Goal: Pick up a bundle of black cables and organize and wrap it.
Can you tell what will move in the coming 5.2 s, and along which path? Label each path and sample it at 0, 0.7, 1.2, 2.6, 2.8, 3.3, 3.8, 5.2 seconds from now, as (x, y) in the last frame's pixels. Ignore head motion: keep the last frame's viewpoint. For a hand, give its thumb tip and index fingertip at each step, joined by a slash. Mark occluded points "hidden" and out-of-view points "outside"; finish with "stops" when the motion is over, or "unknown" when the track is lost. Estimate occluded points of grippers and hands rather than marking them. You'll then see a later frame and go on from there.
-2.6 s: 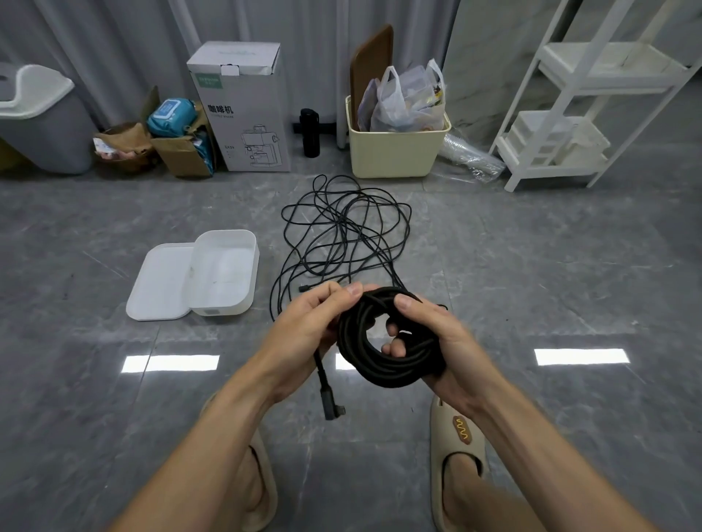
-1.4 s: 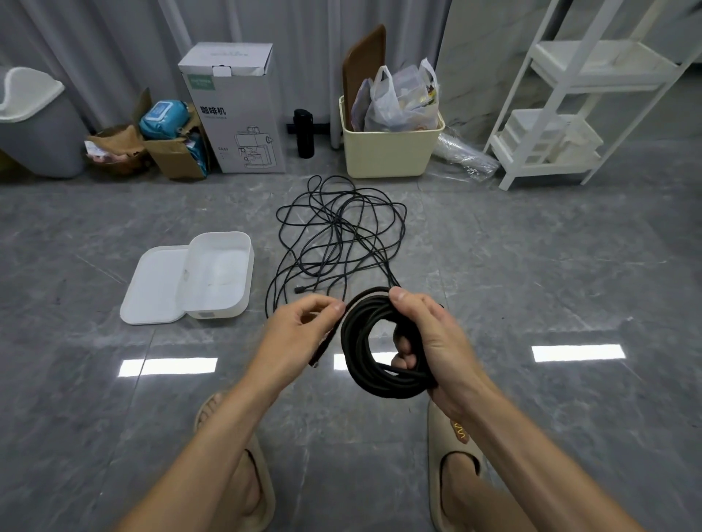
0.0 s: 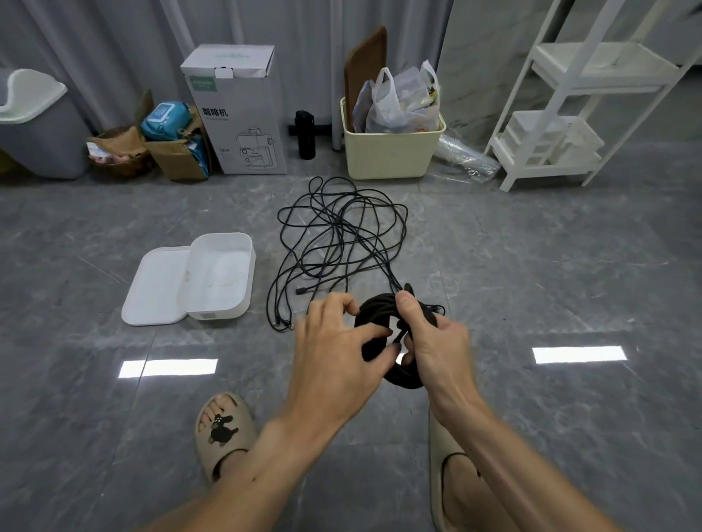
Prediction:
coiled black cable: (393, 338) (398, 338) (398, 339) (399, 338) (402, 339) (396, 335) (393, 349) (375, 333)
left hand: (394, 340)/(386, 334) (398, 339)/(418, 340) (397, 326)/(413, 324) (384, 325)/(401, 346) (385, 321)/(388, 340) (374, 317)/(373, 289) (402, 354)/(390, 300) (370, 321)/(347, 262)
right hand: (398, 292)/(395, 331) (381, 308)/(392, 322) (393, 294)/(397, 328) (391, 304)/(399, 316) (402, 293)/(399, 315) (416, 279)/(392, 301) (386, 299)/(376, 315) (380, 297)/(364, 298)

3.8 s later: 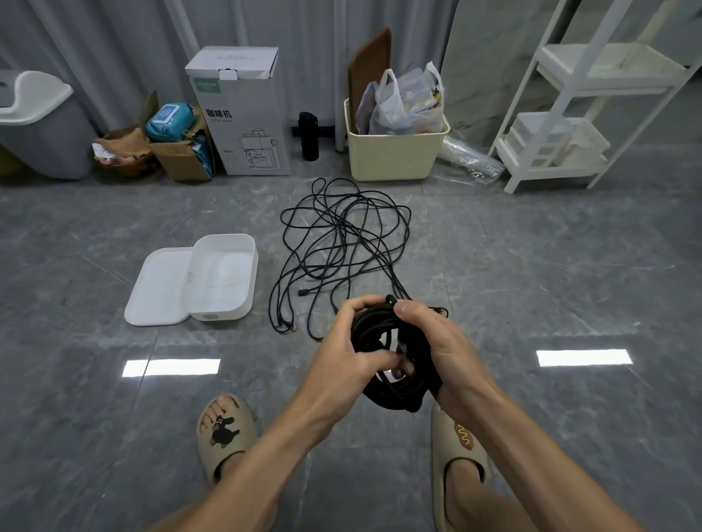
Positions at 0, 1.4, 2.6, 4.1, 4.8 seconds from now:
coiled black cable: (395, 353) (377, 337) (397, 327) (400, 331) (389, 331)
left hand: (404, 359)/(393, 304) (372, 324)/(349, 265) (367, 297)/(391, 296) (387, 334)/(385, 341) (398, 313)/(379, 282)
right hand: (389, 303)/(378, 319) (382, 301)/(366, 302) (416, 288)/(413, 304) (398, 290)/(403, 290) (397, 288)/(387, 289)

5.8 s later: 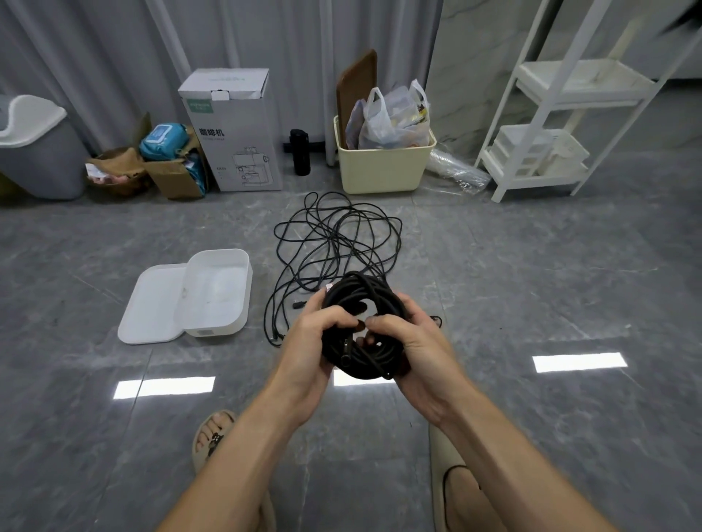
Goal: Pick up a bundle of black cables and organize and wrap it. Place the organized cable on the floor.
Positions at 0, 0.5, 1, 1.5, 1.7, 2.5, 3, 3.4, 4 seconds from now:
coiled black cable: (364, 327) (407, 343) (410, 340) (372, 341) (324, 326) (170, 344) (180, 367) (181, 373) (184, 359)
left hand: (357, 323)/(367, 300) (421, 386)/(404, 273) (405, 380)/(410, 299) (377, 376)/(390, 301) (346, 362)/(349, 286) (202, 366)/(185, 321) (207, 379)/(187, 351) (218, 374)/(194, 341) (306, 304)/(294, 272)
right hand: (363, 325)/(362, 294) (374, 324)/(385, 298) (372, 323)/(383, 299) (354, 328)/(351, 304) (354, 298)/(339, 294) (208, 337)/(224, 322) (198, 357)/(207, 338) (218, 350)/(230, 332) (317, 293)/(321, 279)

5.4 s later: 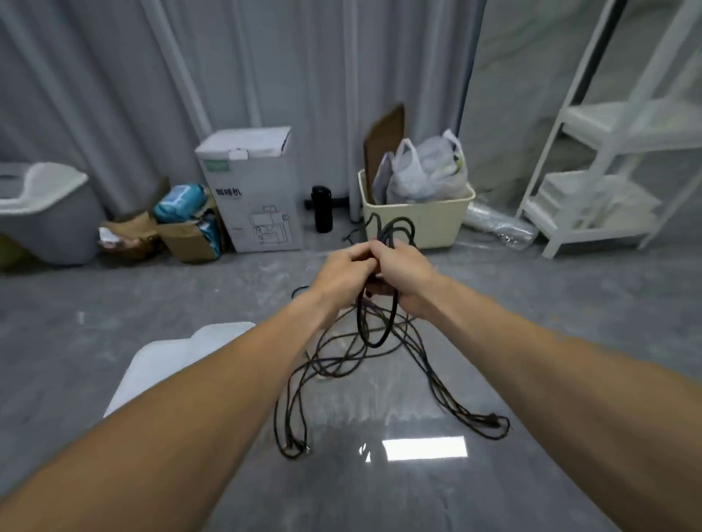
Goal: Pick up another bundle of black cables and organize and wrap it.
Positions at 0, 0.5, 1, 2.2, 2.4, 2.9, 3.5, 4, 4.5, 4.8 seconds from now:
long black USB cable: (378, 302) (492, 36) hidden hidden hidden hidden hidden hidden hidden hidden

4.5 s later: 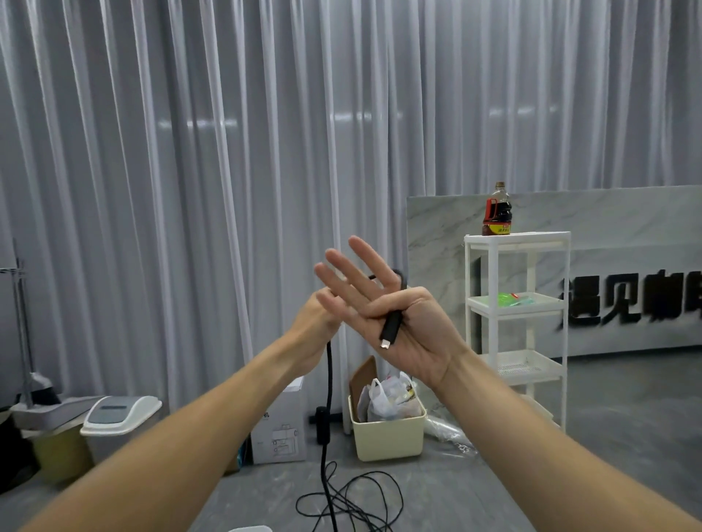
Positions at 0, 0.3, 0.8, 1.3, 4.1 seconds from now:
long black USB cable: (331, 351) (329, 361) (381, 388) (367, 419) outside
left hand: (369, 288)/(383, 287) (347, 329)/(334, 309) (368, 408)/(386, 423) (369, 420)/(364, 410) outside
right hand: (358, 316)/(339, 246) (341, 345)/(300, 273) (386, 363)/(363, 294) (378, 427)/(321, 397) outside

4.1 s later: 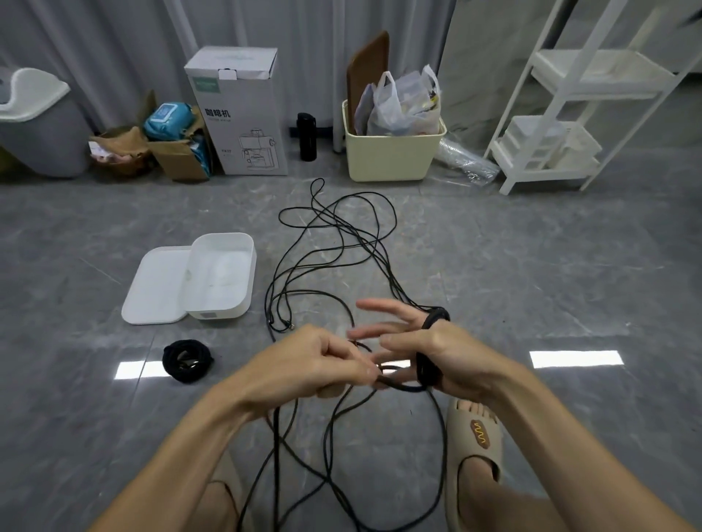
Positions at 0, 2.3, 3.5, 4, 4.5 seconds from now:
long black USB cable: (422, 362) (420, 346) (395, 410) (415, 362) (423, 332)
left hand: (383, 377)/(378, 388) (376, 339)/(416, 367) (385, 364)/(393, 361) unknown
right hand: (377, 342)/(354, 306) (412, 270)/(357, 266) (361, 313)/(290, 435) (402, 283)/(331, 291) (415, 266)/(386, 245)

